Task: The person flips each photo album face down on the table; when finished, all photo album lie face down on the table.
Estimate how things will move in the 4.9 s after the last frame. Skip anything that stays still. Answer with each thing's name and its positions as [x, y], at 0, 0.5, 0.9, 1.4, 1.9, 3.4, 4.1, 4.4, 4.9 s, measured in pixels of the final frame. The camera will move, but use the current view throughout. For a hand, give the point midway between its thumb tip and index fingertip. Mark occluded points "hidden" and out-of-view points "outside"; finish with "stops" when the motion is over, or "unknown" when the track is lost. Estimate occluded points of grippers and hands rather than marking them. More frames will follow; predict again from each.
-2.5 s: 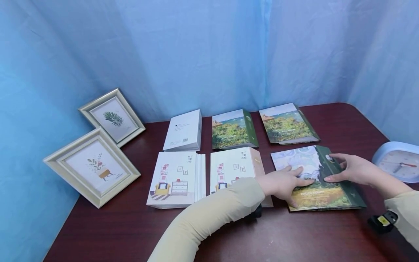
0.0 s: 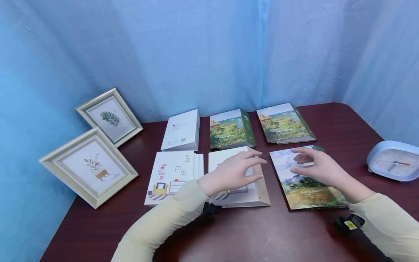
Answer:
left hand: [267, 169] [235, 164] [210, 162] [187, 163] [171, 169] [170, 172] [169, 170] [169, 166] [166, 162]
right hand: [292, 159] [265, 154] [244, 153] [223, 152] [212, 151] [195, 164] [193, 165] [192, 166] [189, 169]

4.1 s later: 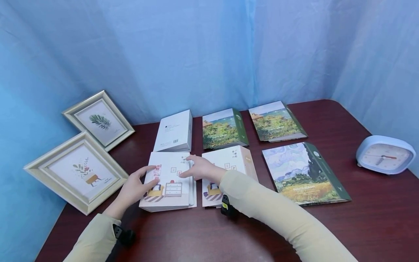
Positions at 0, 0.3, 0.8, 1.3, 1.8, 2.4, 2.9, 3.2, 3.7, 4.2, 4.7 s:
white and peach photo album with room illustration: [168, 180] [166, 176] [164, 175] [161, 175] [162, 175] [168, 174] [175, 172] [178, 171] [181, 171] [179, 176] [172, 178]
left hand: [162, 172] [162, 168] [159, 164] [155, 161] [155, 155] [167, 153] [175, 155] [179, 156] [181, 166] [181, 178] [182, 187]
right hand: [186, 166] [185, 167] [182, 171] [179, 172] [175, 171] [175, 161] [181, 156] [187, 154] [191, 155] [192, 161] [193, 167]

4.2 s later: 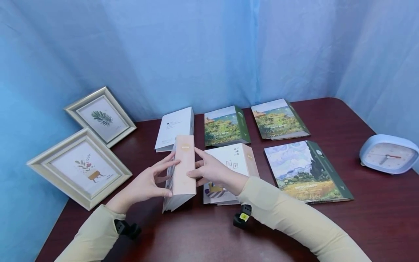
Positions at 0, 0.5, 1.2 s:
white and peach photo album with room illustration: [181, 173] [174, 176] [168, 177]
left hand: [183, 176] [184, 185] [182, 188]
right hand: [194, 158] [194, 164] [192, 169]

